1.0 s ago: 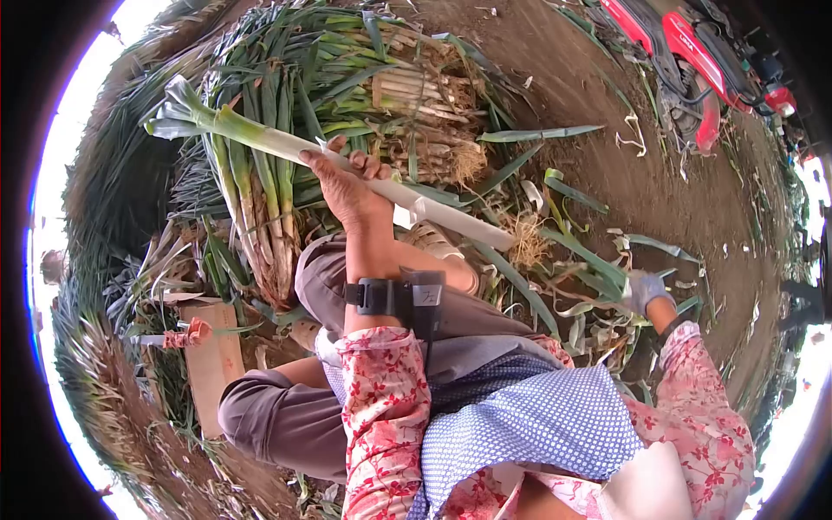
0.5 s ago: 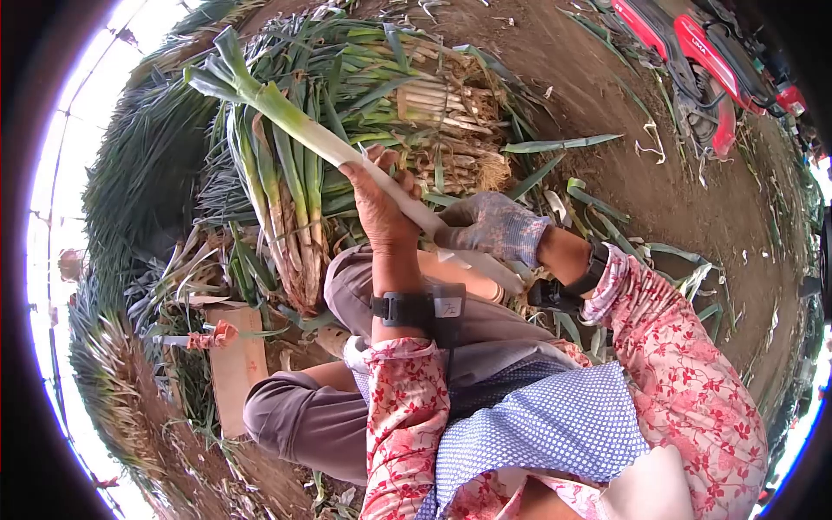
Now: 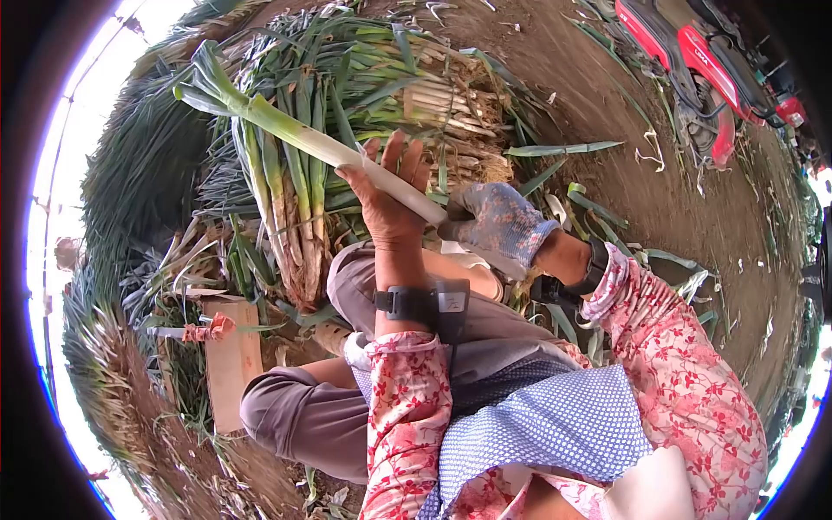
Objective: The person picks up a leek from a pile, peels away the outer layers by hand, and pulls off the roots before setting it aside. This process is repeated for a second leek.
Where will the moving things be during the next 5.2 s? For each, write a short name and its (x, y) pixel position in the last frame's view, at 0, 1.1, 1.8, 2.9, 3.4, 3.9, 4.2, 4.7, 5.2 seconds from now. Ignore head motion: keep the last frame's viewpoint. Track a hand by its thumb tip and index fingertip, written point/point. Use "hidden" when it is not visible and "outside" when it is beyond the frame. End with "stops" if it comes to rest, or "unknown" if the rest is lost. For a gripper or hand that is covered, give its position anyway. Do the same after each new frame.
leek with long white stalk and green leaves: (364, 168) (375, 175) (392, 150) (390, 158) (391, 159) (411, 151) (408, 154) (405, 170) (410, 171)
left hand: (339, 167)/(376, 142) (343, 174)/(374, 149) (423, 166)/(438, 173) (439, 175)/(449, 190) (435, 207)/(410, 198) (536, 333)/(537, 335) (456, 240)/(462, 245) (432, 197)/(433, 202) (450, 225)/(450, 228)
right hand: (449, 231)/(457, 220) (433, 203)/(435, 205) (494, 229)/(496, 208) (497, 235)/(495, 216) (490, 240)/(486, 236) (522, 195)/(506, 213) (517, 212)/(499, 216) (497, 218)/(474, 229) (498, 213)/(484, 225)

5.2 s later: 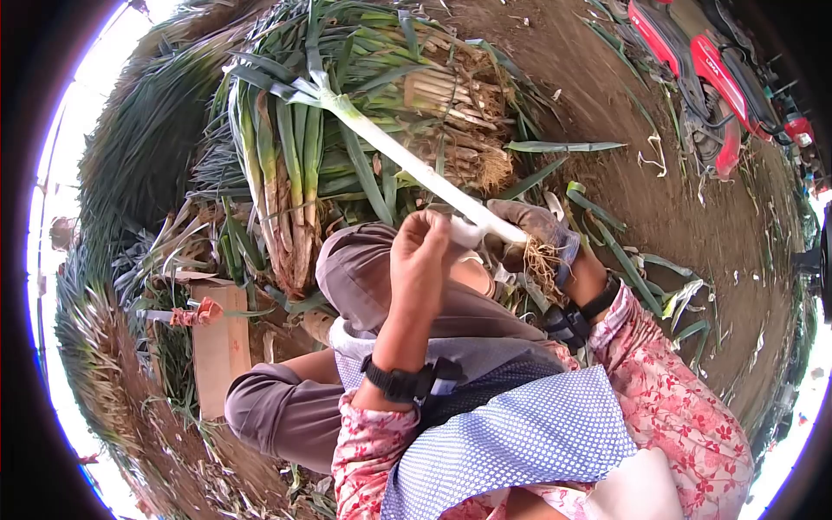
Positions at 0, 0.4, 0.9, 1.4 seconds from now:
left hand: (445, 218)/(445, 221) (514, 306)/(512, 301) (481, 234)/(492, 238) (476, 235)/(484, 234)

